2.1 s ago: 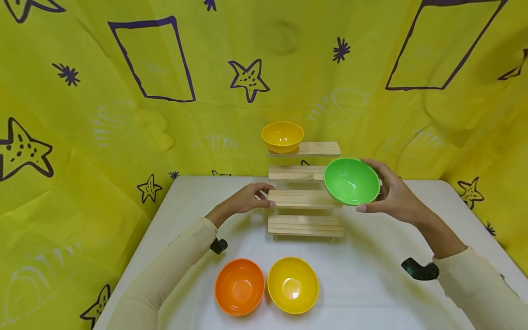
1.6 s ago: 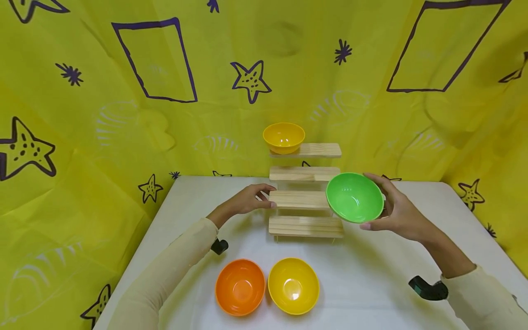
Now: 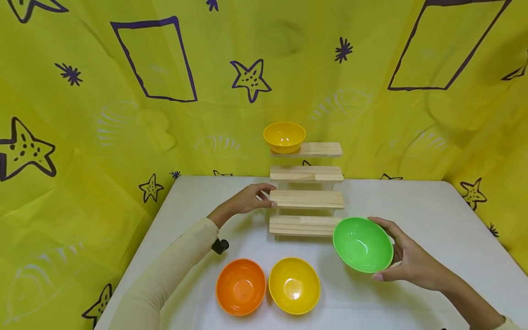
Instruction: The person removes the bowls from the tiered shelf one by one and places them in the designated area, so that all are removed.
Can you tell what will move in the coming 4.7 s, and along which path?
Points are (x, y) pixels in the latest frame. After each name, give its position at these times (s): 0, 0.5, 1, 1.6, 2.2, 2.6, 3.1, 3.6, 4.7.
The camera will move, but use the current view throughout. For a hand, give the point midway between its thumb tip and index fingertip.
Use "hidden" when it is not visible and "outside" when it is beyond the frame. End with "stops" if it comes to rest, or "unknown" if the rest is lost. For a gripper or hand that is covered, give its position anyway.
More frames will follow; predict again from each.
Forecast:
green plastic bowl: (363, 245) (359, 263) (353, 278) (349, 285) stops
right hand: (375, 247) (372, 264) (367, 277) (361, 283) (361, 286) (361, 287) (363, 287) (364, 287) (362, 208)

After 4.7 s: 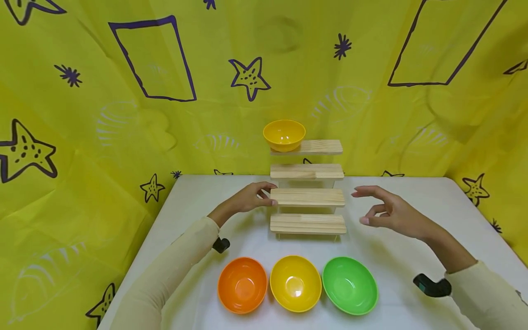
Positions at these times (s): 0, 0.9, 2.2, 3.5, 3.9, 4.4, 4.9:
yellow plastic bowl: (284, 136) (284, 136) (284, 136) (288, 136) (301, 138) (317, 149) (329, 167)
right hand: (362, 205) (331, 152) (293, 137) (298, 133) (311, 138) (327, 148) (339, 167)

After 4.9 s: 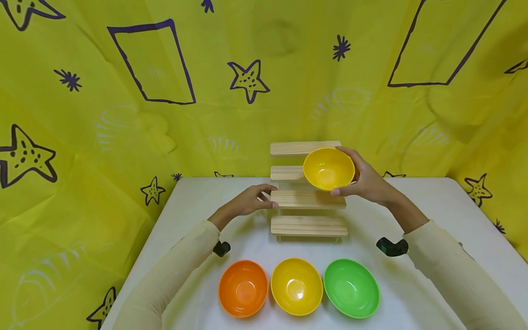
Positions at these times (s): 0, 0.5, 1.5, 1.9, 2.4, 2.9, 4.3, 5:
yellow plastic bowl: (329, 169) (340, 185) (362, 203) (370, 213) (380, 225) (389, 237) (401, 268) (407, 275)
right hand: (339, 169) (351, 185) (372, 204) (382, 214) (392, 226) (400, 238) (412, 265) (416, 273)

